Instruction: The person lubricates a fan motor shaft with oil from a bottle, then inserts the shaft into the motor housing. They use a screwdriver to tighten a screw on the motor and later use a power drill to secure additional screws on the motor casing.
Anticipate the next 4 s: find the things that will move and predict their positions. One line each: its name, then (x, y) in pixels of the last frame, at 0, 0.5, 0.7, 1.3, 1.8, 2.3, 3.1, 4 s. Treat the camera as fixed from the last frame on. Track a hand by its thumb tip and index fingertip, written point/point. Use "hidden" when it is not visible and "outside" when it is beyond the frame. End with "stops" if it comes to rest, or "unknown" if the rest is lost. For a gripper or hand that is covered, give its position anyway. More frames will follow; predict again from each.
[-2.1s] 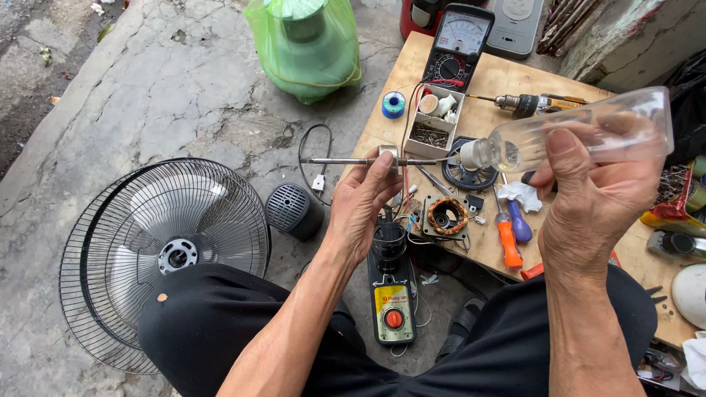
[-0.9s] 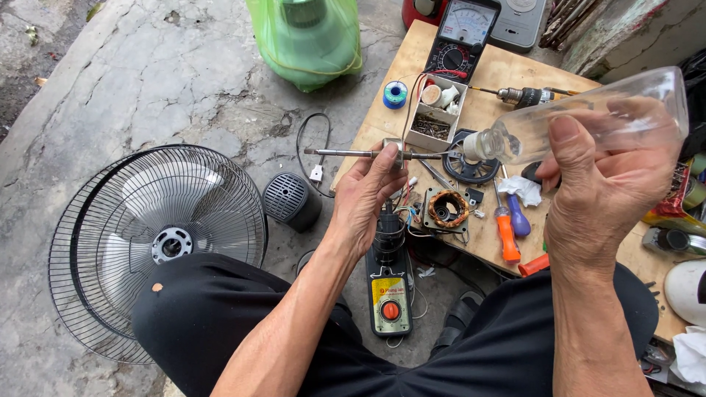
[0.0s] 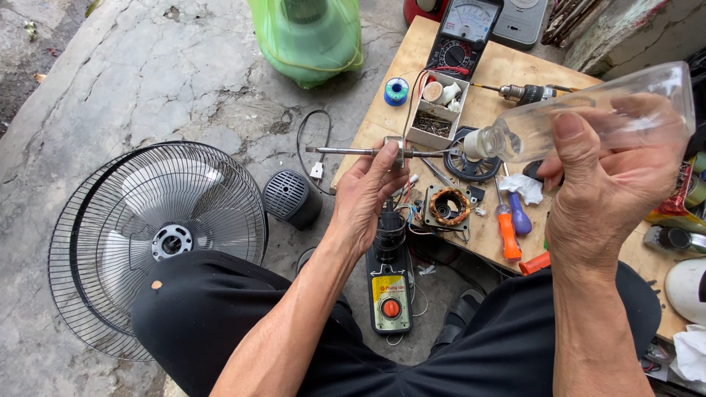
clear plastic oil bottle with needle nozzle: (580, 118) (579, 120) (585, 121) (582, 124) (581, 123) (585, 124) (568, 114) (561, 118)
metal motor rotor with shaft: (394, 151) (392, 154) (391, 153) (391, 153) (392, 154) (391, 153) (408, 175) (407, 173)
left hand: (392, 148)/(391, 141) (391, 149)/(393, 144) (390, 149)/(393, 145) (390, 148)/(393, 145) (390, 149)/(393, 144) (389, 150)/(391, 143) (425, 185)/(424, 176) (422, 185)/(417, 161)
right hand: (565, 109)/(617, 109) (561, 111)/(613, 111) (570, 112)/(621, 117) (567, 114)/(619, 116) (569, 111)/(619, 116) (573, 116)/(620, 119) (572, 100)/(600, 103) (559, 105)/(592, 108)

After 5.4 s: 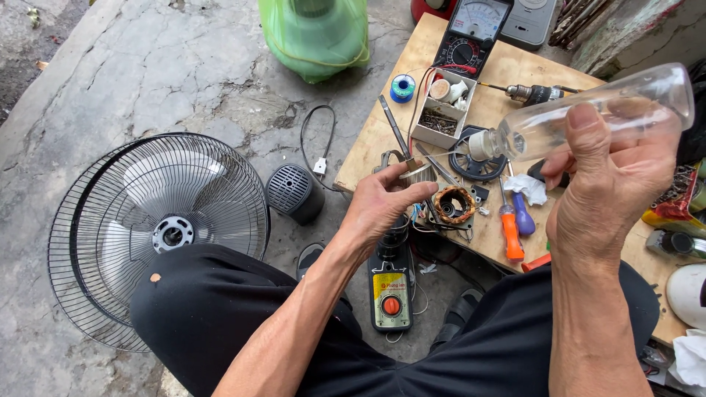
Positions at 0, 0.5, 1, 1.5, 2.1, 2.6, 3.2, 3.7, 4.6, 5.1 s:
clear plastic oil bottle with needle nozzle: (582, 118) (575, 117) (581, 115) (584, 114) (588, 118) (614, 147) (535, 109) (491, 102) (492, 93) (492, 93)
metal motor rotor with shaft: (417, 173) (419, 177) (419, 176) (421, 175) (423, 173) (426, 171) (428, 142) (421, 126) (457, 170) (439, 176)
left hand: (434, 185)/(426, 164) (436, 190)/(428, 169) (436, 186)/(426, 167) (437, 185)/(433, 165) (435, 183)/(438, 168) (451, 178)/(425, 164) (440, 143)/(434, 138) (434, 124)/(420, 121) (480, 177)/(457, 160) (463, 182)/(441, 164)
right hand: (580, 105)/(613, 112) (571, 102)/(606, 108) (580, 100)/(613, 106) (581, 99)/(614, 106) (584, 104)/(617, 102) (659, 133)/(617, 153) (539, 93)/(517, 107) (488, 89)/(482, 109) (541, 202)/(538, 193) (521, 245)/(521, 216)

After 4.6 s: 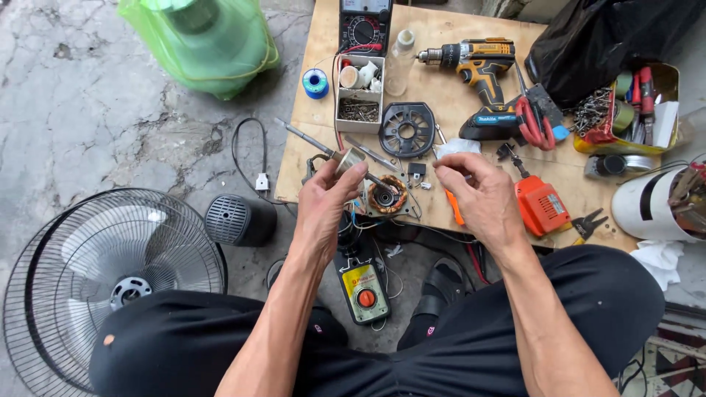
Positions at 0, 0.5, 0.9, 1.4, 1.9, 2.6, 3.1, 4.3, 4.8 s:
metal motor rotor with shaft: (350, 162) (332, 174) (339, 194) (368, 180) (353, 163) (351, 165) (327, 172) (298, 182) (306, 177)
left hand: (367, 166)/(353, 150) (351, 177)/(337, 159) (354, 192)/(343, 179) (318, 198)/(311, 195) (317, 183)/(297, 172) (311, 187)/(293, 174) (306, 193)/(285, 174) (306, 196)/(284, 180) (305, 198)/(286, 180)
right hand: (440, 171)/(437, 161) (435, 215)/(430, 187) (346, 219)/(351, 173) (360, 199)/(373, 168) (349, 177)/(358, 149) (345, 179)/(350, 150) (325, 180)/(329, 156) (286, 183)/(306, 172) (311, 185)/(301, 164)

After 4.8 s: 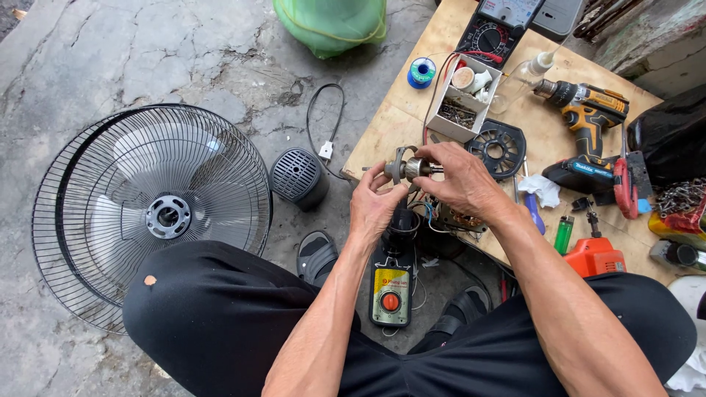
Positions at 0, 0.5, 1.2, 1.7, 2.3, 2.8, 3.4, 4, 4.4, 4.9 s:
clear plastic oil bottle with needle nozzle: (523, 83) (523, 83) (521, 75) (518, 126) (472, 181) (446, 176) hidden hidden hidden hidden
metal motor rotor with shaft: (416, 169) (424, 164) (439, 166) (436, 170) (433, 175) (431, 177) (428, 182) (435, 178) stops
left hand: (405, 188)/(383, 163) (400, 184)/(380, 161) (417, 178)/(393, 160) (413, 184)/(390, 165) (412, 194)/(394, 168) (408, 193)/(405, 171) (413, 191)/(403, 168) (414, 191)/(396, 164) (414, 191)/(396, 165) (415, 193)/(409, 170)
right hand: (419, 179)/(415, 154) (425, 172)/(429, 154) (507, 83)/(538, 60) (531, 148)/(534, 105) (487, 212)/(500, 193) (473, 189)/(477, 185) (446, 162)/(444, 163) (444, 174)/(445, 147) (441, 177)/(444, 151) (446, 169)/(443, 157)

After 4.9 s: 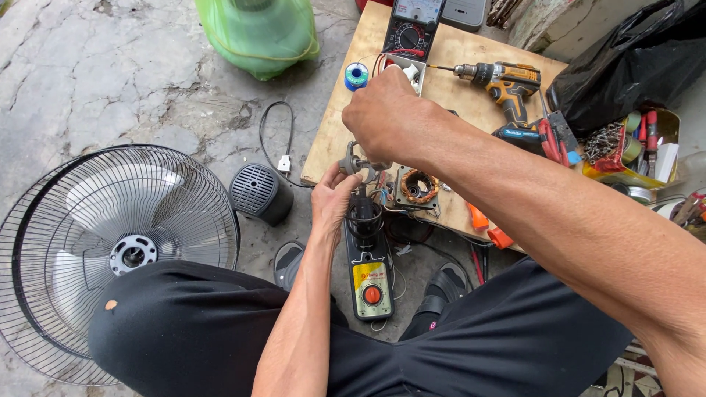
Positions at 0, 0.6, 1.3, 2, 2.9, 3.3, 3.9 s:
right hand: (376, 145)/(373, 136) (375, 137)/(372, 130) (362, 132)/(353, 122) (368, 150)/(355, 132) (372, 148)/(363, 138) (372, 158)/(369, 138) (444, 180)/(475, 168)

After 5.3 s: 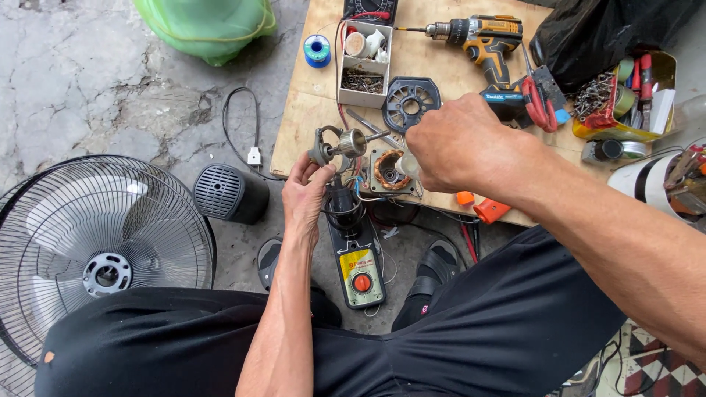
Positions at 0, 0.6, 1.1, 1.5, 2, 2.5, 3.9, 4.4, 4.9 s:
clear plastic oil bottle with needle nozzle: (415, 163) (411, 166) (407, 164) (403, 163) hidden hidden hidden hidden (449, 161)
right hand: (431, 163)/(440, 156) (427, 162)/(430, 156) (417, 160)/(421, 152) (414, 162)/(420, 147) (416, 160)/(421, 150) (406, 166)/(413, 156) (415, 164)/(424, 148) (414, 164)/(422, 153) (452, 175)/(462, 157)

